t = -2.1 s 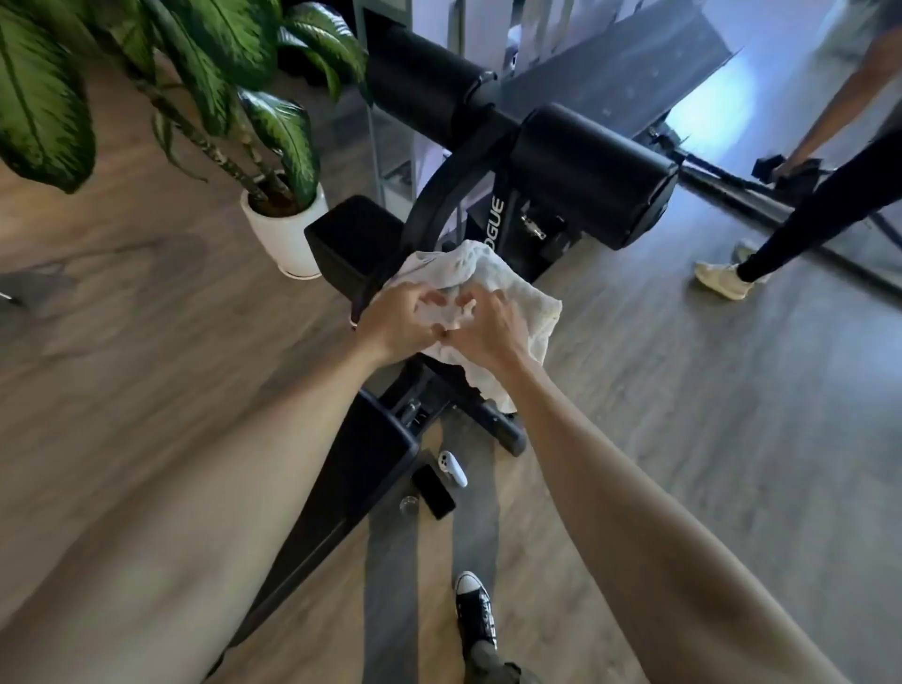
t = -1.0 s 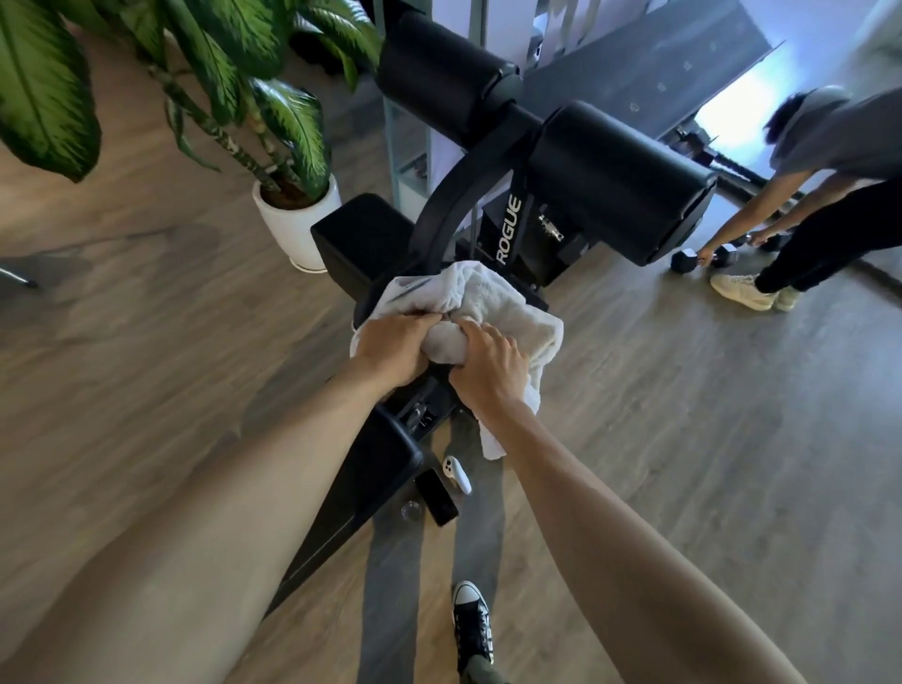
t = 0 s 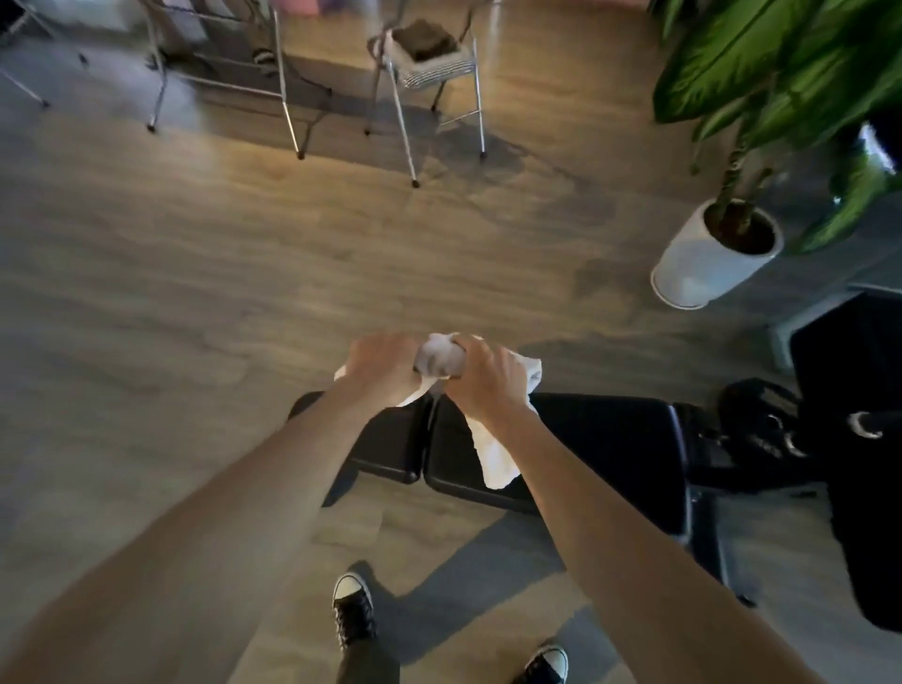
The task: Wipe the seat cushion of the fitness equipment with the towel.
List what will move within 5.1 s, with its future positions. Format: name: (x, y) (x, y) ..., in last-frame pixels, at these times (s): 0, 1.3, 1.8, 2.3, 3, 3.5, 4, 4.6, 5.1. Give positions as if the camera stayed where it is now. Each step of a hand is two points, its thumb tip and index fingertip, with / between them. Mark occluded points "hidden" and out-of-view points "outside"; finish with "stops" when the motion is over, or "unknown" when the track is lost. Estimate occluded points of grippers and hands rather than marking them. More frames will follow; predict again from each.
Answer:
white towel: (444, 374) (334, 398) (326, 404) (357, 409) (381, 437) (395, 413) (444, 444) (468, 402) (472, 466)
left hand: (406, 369)/(415, 351) (326, 417)/(322, 386) (318, 439)/(313, 418) (359, 438)/(350, 403) (380, 472)/(376, 430) (398, 444)/(392, 408) (447, 478)/(442, 437) (474, 425)/(464, 391) (481, 503)/(471, 470)
right hand: (447, 381)/(439, 346) (346, 420)/(334, 387) (337, 439)/(325, 410) (380, 436)/(360, 414) (398, 465)/(386, 435) (417, 445)/(400, 414) (465, 487)/(450, 443) (481, 426)/(472, 399) (481, 516)/(478, 474)

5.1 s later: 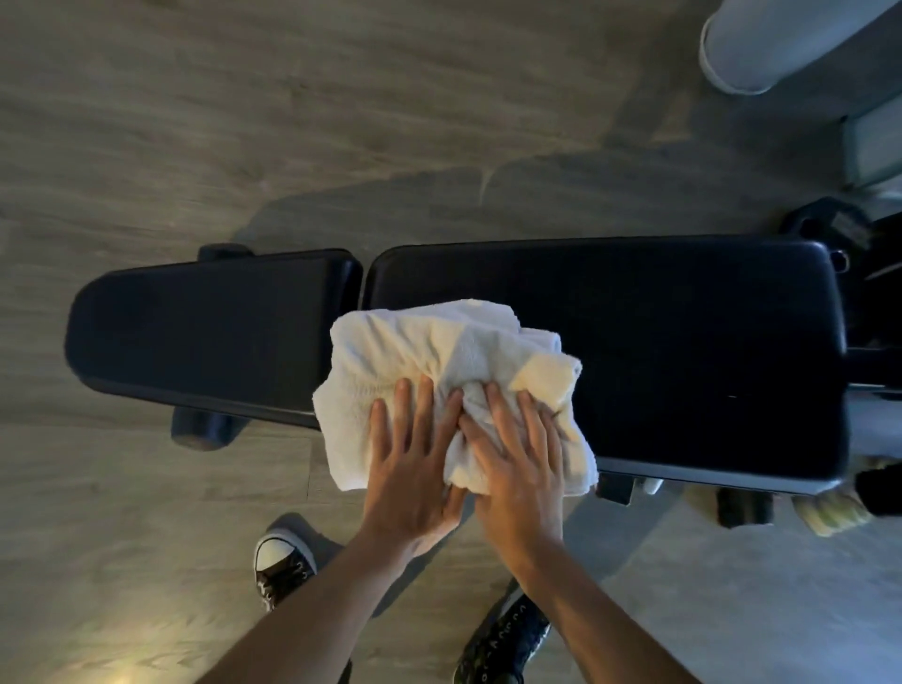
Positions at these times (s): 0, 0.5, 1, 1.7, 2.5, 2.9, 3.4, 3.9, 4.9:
white towel: (451, 392) (505, 276) (536, 298) (571, 419) (635, 273) (654, 394) (711, 324) (760, 267) (756, 420)
left hand: (477, 465)/(450, 398) (530, 320)/(505, 247) (549, 367)/(530, 292) (585, 501)/(571, 413) (632, 330)/(630, 253) (666, 487)/(653, 406) (720, 380)/(710, 301) (764, 315)/(772, 240) (777, 502)/(769, 420)
right hand: (475, 477)/(465, 408) (543, 323)/(523, 259) (565, 366)/(548, 310) (600, 503)/(583, 438) (660, 329)/(649, 264) (681, 489)/(673, 420) (729, 383)/(735, 315) (792, 321)/(788, 257) (779, 501)/(788, 440)

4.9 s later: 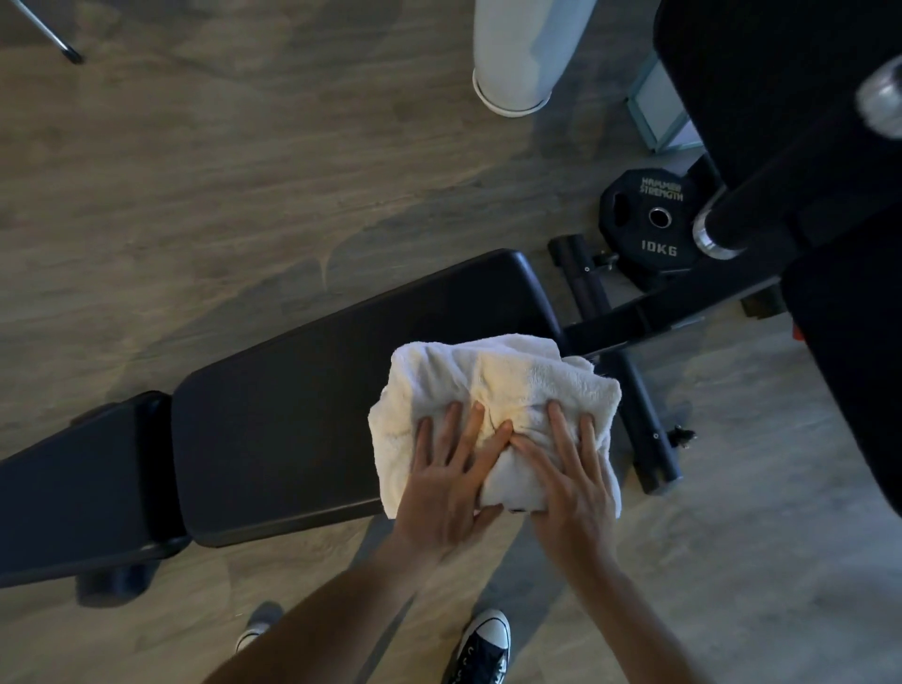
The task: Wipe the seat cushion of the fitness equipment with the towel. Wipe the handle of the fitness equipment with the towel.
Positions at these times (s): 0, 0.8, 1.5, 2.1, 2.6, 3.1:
white towel: (493, 420) (509, 293) outside hidden outside outside
left hand: (517, 489)/(502, 417) (477, 291)/(463, 254) outside/(871, 122) unknown
right hand: (541, 482)/(522, 429) (547, 309)/(537, 254) outside unknown

